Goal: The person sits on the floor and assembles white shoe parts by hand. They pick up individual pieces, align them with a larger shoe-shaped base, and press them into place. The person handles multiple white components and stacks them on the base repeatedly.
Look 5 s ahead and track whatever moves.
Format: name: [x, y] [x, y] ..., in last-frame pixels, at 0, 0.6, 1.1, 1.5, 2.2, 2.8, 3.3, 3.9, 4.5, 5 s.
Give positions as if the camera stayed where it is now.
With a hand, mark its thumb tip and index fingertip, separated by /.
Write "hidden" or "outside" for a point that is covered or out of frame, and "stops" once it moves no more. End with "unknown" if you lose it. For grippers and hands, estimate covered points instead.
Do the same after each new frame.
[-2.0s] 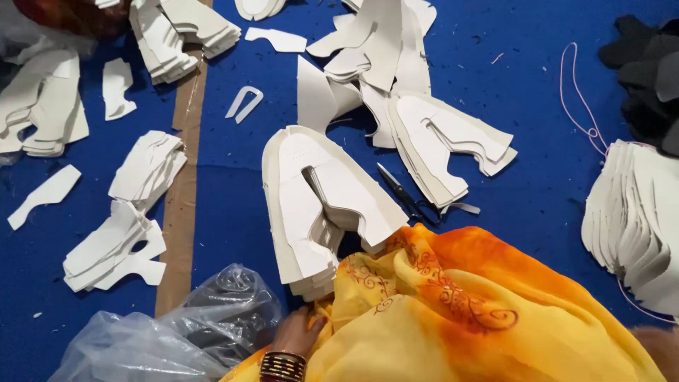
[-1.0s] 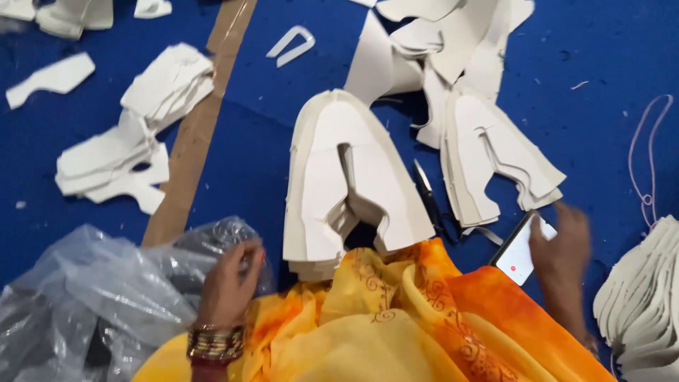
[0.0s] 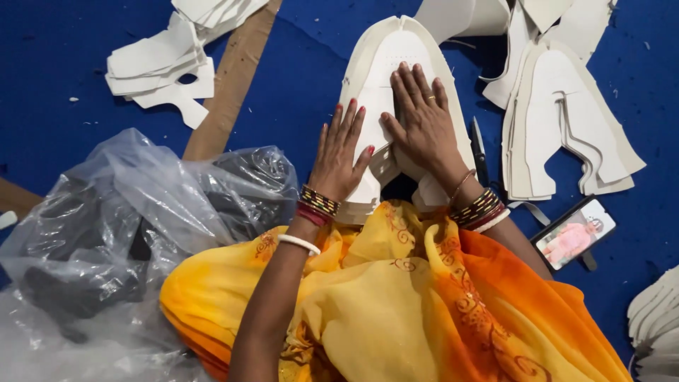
stack of shoe uppers with side panels: [565, 119] [565, 119] [565, 119] [565, 119] [565, 119] [590, 146] [591, 153] outside [364, 206] [258, 246]
left hand: [374, 150]/[363, 109] [372, 151]/[359, 108] [321, 138]/[327, 121] [291, 161]/[296, 151] [290, 158]/[294, 150] [276, 163]/[278, 149] [278, 158]/[281, 144] [348, 179]/[332, 113] [373, 256]/[289, 122] [336, 251]/[190, 133]
right hand: [385, 114]/[396, 72] [387, 111]/[398, 68] [406, 111]/[408, 83] [486, 86]/[494, 74] [521, 147]/[568, 126] [526, 143]/[577, 111] [517, 141]/[574, 98] [627, 127]/outside [397, 212]/[381, 102] [325, 266]/[306, 159]

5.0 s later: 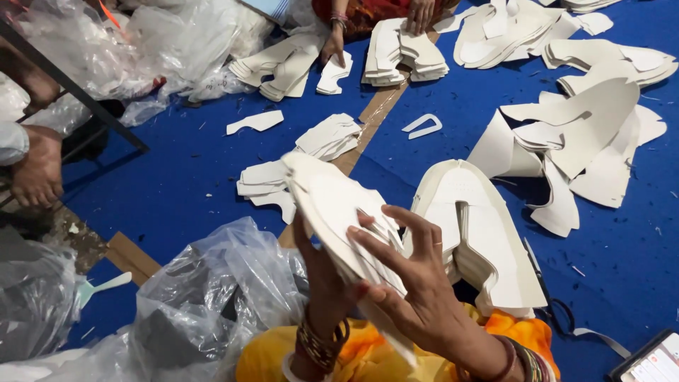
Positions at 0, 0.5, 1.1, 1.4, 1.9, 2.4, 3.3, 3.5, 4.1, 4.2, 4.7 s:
stack of shoe uppers with side panels: [348, 233] [273, 233] [299, 232] [293, 224] [298, 232] [381, 224] [439, 216] [449, 229] [464, 242] stops
left hand: [377, 284]/[302, 210] [335, 261]/[216, 246] [331, 260]/[230, 217] [301, 236]/[268, 195] [233, 255]/[292, 217] [296, 218]/[332, 201] [417, 257]/[387, 222] [397, 255]/[376, 235] [375, 267]/[369, 246] [372, 263]/[367, 244] [375, 264]/[374, 249]
right hand: [369, 289]/[365, 224] [347, 339]/[356, 241] [348, 336]/[353, 250] [338, 339]/[349, 271] [375, 272]/[392, 216] [458, 278]/[452, 256] [462, 248]/[495, 223] [501, 243]/[515, 237] [524, 232]/[554, 230] [549, 245]/[575, 241] outside

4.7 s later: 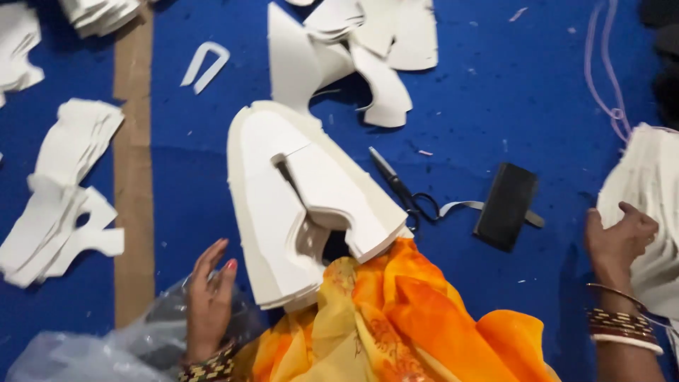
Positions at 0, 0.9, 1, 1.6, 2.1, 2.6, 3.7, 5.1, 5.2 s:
curled white shoe upper: [302, 62] [302, 62] [302, 62] [302, 52] [301, 45] [347, 6] [426, 67] [432, 79] [432, 79]
left hand: [232, 265]/[223, 244] [219, 259]/[205, 242] [215, 260]/[199, 244] [213, 260]/[196, 245] [217, 262]/[205, 247] [206, 259]/[195, 243] [221, 96]/[220, 82] [254, 101]/[242, 75] [256, 100]/[243, 75]
right hand: [591, 213]/[618, 208] [103, 22]/outside [88, 19]/[104, 1] [137, 56]/[151, 44] [296, 35]/[320, 7] outside outside unknown

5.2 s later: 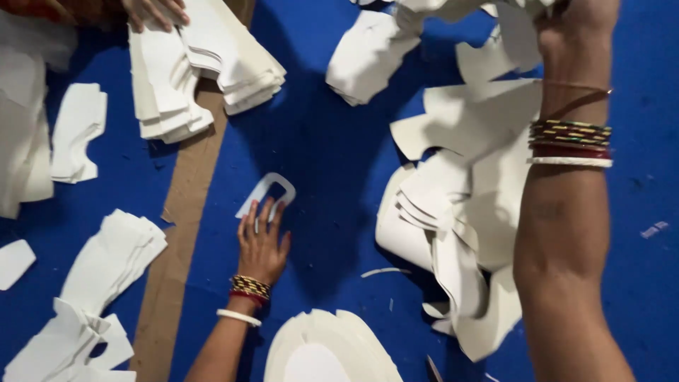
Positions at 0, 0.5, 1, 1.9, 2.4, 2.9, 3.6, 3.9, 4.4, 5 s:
single shoe upper with toe patch: hidden hidden hidden [518, 268] [580, 346] outside outside outside outside outside
left hand: [288, 232]/[281, 202] [287, 222]/[288, 197] outside outside outside outside outside outside outside [71, 356]/[35, 370]

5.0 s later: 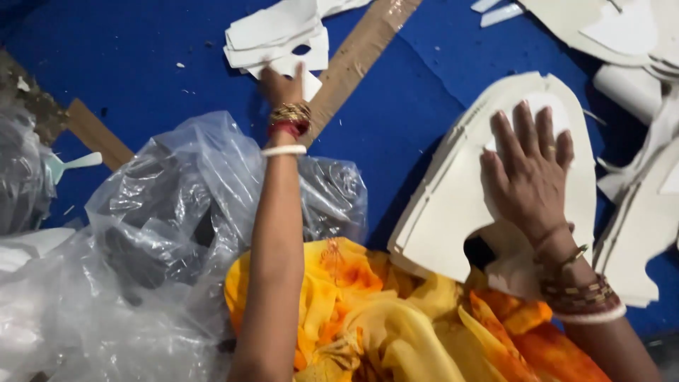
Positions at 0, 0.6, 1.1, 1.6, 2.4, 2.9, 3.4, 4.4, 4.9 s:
bunch of white side panels: [276, 45] [287, 51] [305, 108] [342, 116] [362, 155] stops
white shoe side panel: hidden hidden hidden [345, 102] [565, 184] [575, 266] [551, 250] [549, 250] [572, 285]
left hand: [304, 65]/[277, 60] [258, 63]/[252, 68] [269, 104]/[265, 86] [313, 113]/[308, 88] [393, 150]/[385, 120] [502, 180]/[531, 161] [493, 171]/[529, 159] [517, 195]/[530, 169] unknown
right hand: [488, 154]/[497, 115] [485, 152]/[494, 114] [479, 153]/[492, 113] [352, 159]/[367, 100] [591, 168]/[592, 131] [563, 247]/[568, 229] [557, 242]/[566, 226] [551, 239]/[564, 225] [540, 302]/[569, 253]

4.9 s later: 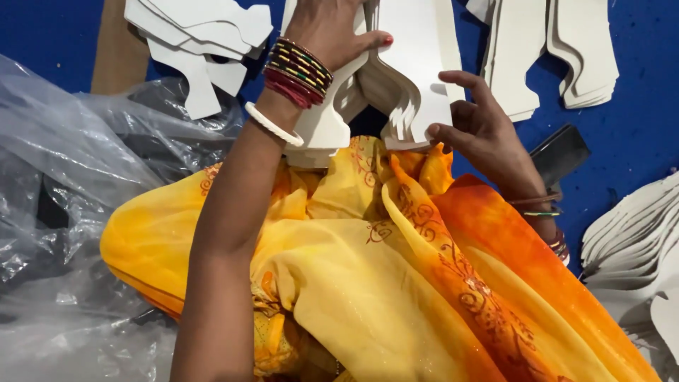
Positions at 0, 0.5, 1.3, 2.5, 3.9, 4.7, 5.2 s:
white shoe side panel: [414, 58] [422, 56] [390, 39] stops
white shoe side panel: hidden hidden hidden outside [159, 66] [330, 53] [337, 59]
right hand: [428, 133]/[443, 74] [420, 133]/[426, 108] [366, 139]/[426, 81] [365, 54]/outside [164, 50]/outside [379, 1]/outside outside

